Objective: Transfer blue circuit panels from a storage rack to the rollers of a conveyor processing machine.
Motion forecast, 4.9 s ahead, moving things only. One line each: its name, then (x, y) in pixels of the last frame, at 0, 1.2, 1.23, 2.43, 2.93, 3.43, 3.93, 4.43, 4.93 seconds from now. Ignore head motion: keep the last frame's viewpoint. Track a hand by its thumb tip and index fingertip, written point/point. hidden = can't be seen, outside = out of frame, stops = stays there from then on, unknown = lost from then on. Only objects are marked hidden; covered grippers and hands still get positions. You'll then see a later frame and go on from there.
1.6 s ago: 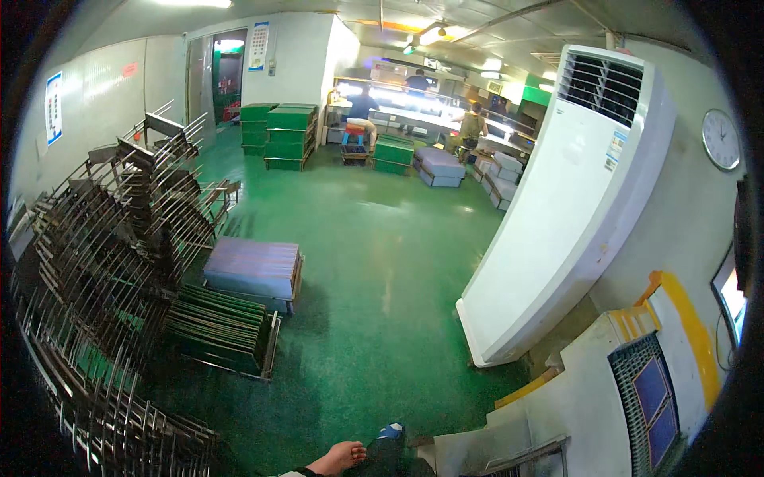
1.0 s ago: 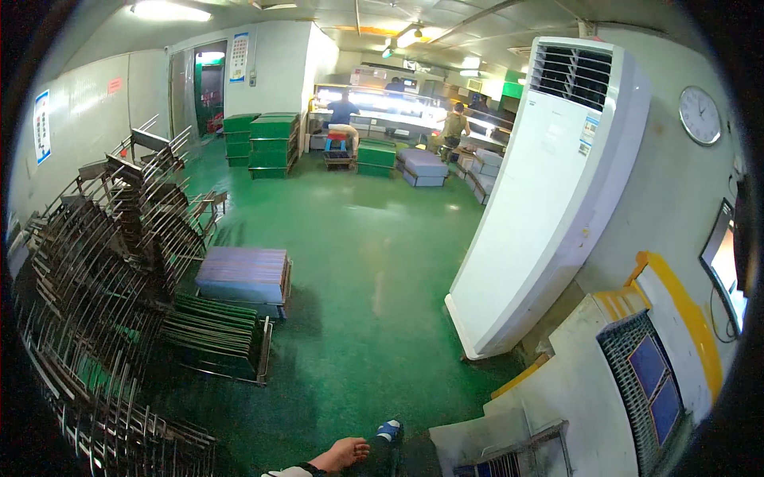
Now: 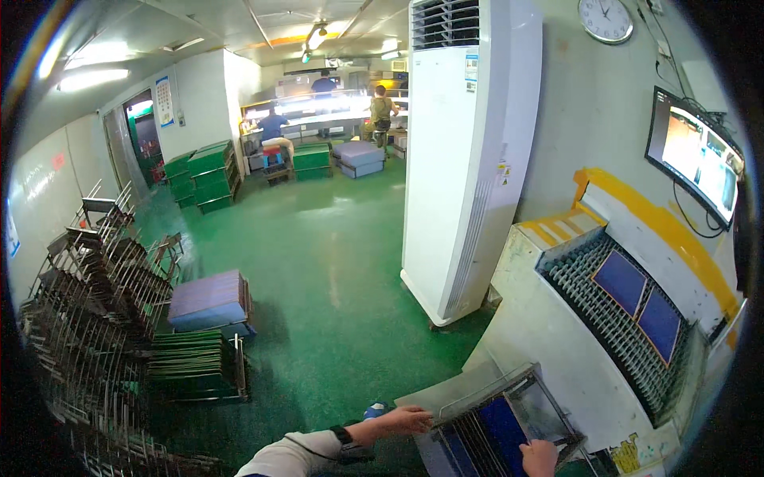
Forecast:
blue copper-edged circuit panel: (504, 434) (581, 377) (582, 377) (591, 317) (594, 305) stops
blue copper-edged circuit panel: hidden hidden hidden (641, 371) (644, 365) (638, 351) stops
left hand: (431, 413)/(433, 417) (520, 383)/(517, 386) (522, 382)/(519, 385) (540, 313)/(538, 312) (538, 313)/(537, 310) (416, 358)/(414, 351) (311, 414)/(313, 412) (309, 426)/(311, 426) (321, 423)/(325, 423)
right hand: (526, 444)/(528, 448) (593, 416)/(585, 413) (593, 418)/(585, 414) (632, 424)/(626, 422) (639, 413)/(628, 411) (482, 457)/(497, 443) (466, 458)/(491, 436) (471, 457)/(493, 435) (475, 453)/(495, 432)

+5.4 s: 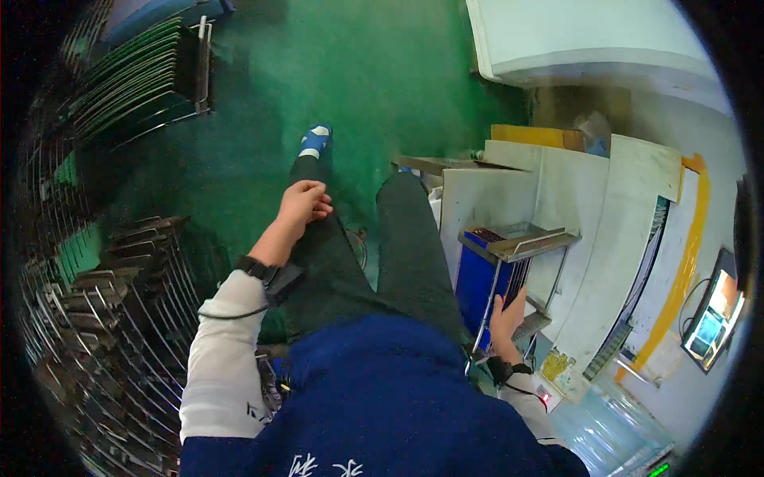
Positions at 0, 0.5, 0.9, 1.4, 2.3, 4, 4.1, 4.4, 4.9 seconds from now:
blue copper-edged circuit panel: hidden hidden hidden hidden hidden (548, 309) (554, 313) (592, 306) (603, 299)
left hand: (323, 185)/(325, 186) (319, 181)/(321, 185) (323, 182)/(325, 189) (333, 181)/(335, 189) (350, 186)/(344, 185) (514, 273)/(505, 268) (521, 278)/(510, 272) (549, 302)/(537, 288) (592, 296)/(592, 289)
right hand: (500, 296)/(527, 286) (497, 306)/(525, 288) (497, 319)/(520, 302) (494, 313)/(516, 295) (501, 306)/(523, 296) (555, 343)/(552, 348) (562, 348)/(558, 352) (589, 350)/(583, 351) (595, 329)/(593, 323)

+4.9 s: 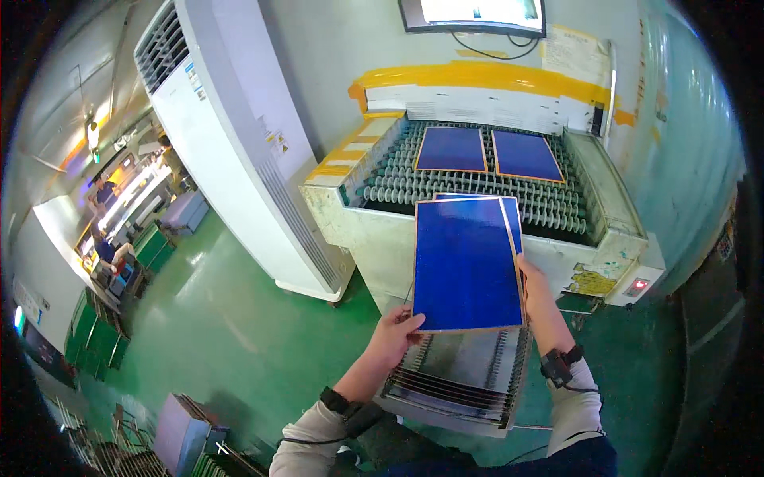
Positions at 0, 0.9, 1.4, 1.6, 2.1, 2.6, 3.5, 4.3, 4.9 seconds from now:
blue copper-edged circuit panel: (466, 265) (447, 223) (441, 212) (439, 206) (441, 201) (440, 196) (433, 183) stops
blue copper-edged circuit panel: (480, 256) (533, 230) (535, 219) (539, 214) (537, 207) (536, 205) (533, 200) (514, 203) (514, 203)
left hand: (421, 317)/(423, 310) (392, 264)/(390, 265) (393, 256)/(389, 245) (393, 248)/(390, 239) (396, 241)/(394, 232) (394, 239)/(390, 227) (383, 243)/(376, 235) (341, 400)/(345, 398) (369, 417)/(375, 415)
right hand: (519, 258)/(511, 261) (575, 266)/(563, 264) (554, 273)/(546, 272) (558, 264)/(550, 264) (557, 255)/(549, 257) (556, 250)/(549, 256) (548, 245)/(536, 253) (495, 306)/(494, 313) (451, 382)/(463, 382)

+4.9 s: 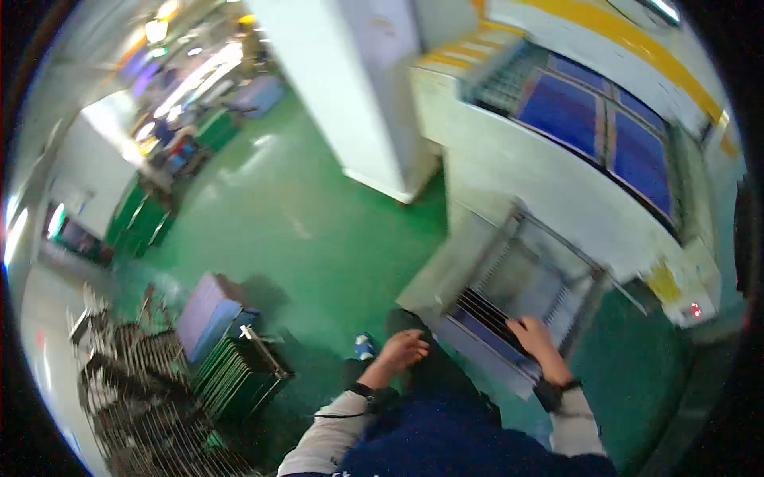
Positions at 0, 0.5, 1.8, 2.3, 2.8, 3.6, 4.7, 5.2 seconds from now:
left hand: (415, 333)/(421, 332) (425, 326)/(432, 325) (439, 325)/(442, 324) stops
right hand: (510, 323)/(519, 327) (517, 318)/(530, 313) (510, 319)/(520, 314) stops

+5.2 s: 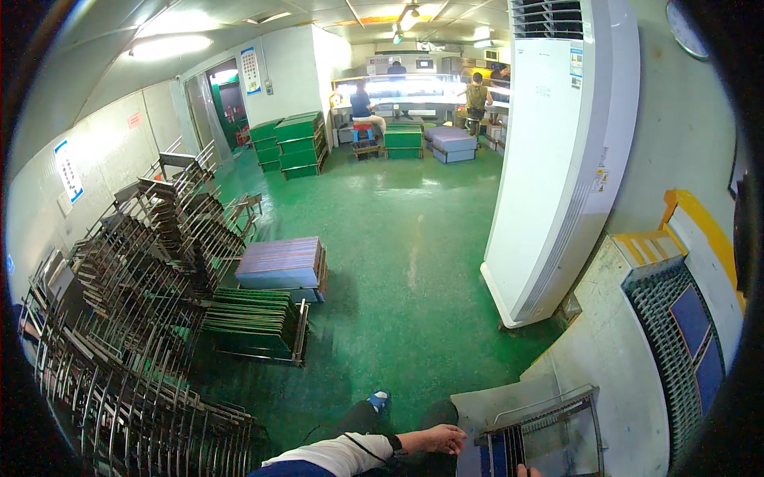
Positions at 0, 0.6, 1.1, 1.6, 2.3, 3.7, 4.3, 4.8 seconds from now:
blue copper-edged circuit panel: hidden hidden hidden hidden hidden (523, 466) (663, 388) (676, 348)
right hand: (521, 467)/(524, 473) (522, 466)/(525, 471) (521, 466)/(525, 471) (521, 467)/(525, 474) (521, 467)/(524, 471) outside (684, 422)/(681, 414) (692, 371)/(694, 369)

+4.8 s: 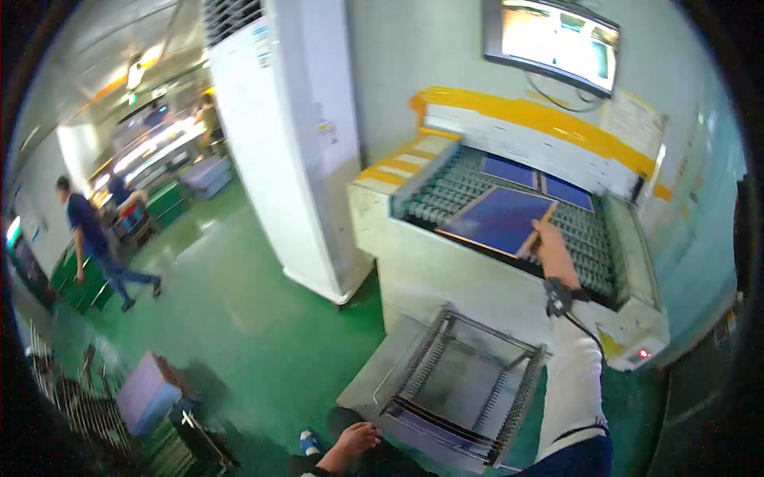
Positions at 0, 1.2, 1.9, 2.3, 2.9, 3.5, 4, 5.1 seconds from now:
blue copper-edged circuit panel: (498, 219) (494, 220) (487, 209) (491, 209) (496, 206) (495, 199) (484, 207) (484, 207)
blue copper-edged circuit panel: (507, 224) (563, 245) (568, 241) (568, 241) (566, 227) (556, 221) stops
right hand: (534, 225)/(534, 222) (589, 251)/(601, 245) (488, 235)/(500, 218) (506, 234)/(519, 221) (530, 238)/(541, 225) (510, 232)/(519, 220) (466, 295)/(469, 279) (448, 413)/(457, 411)

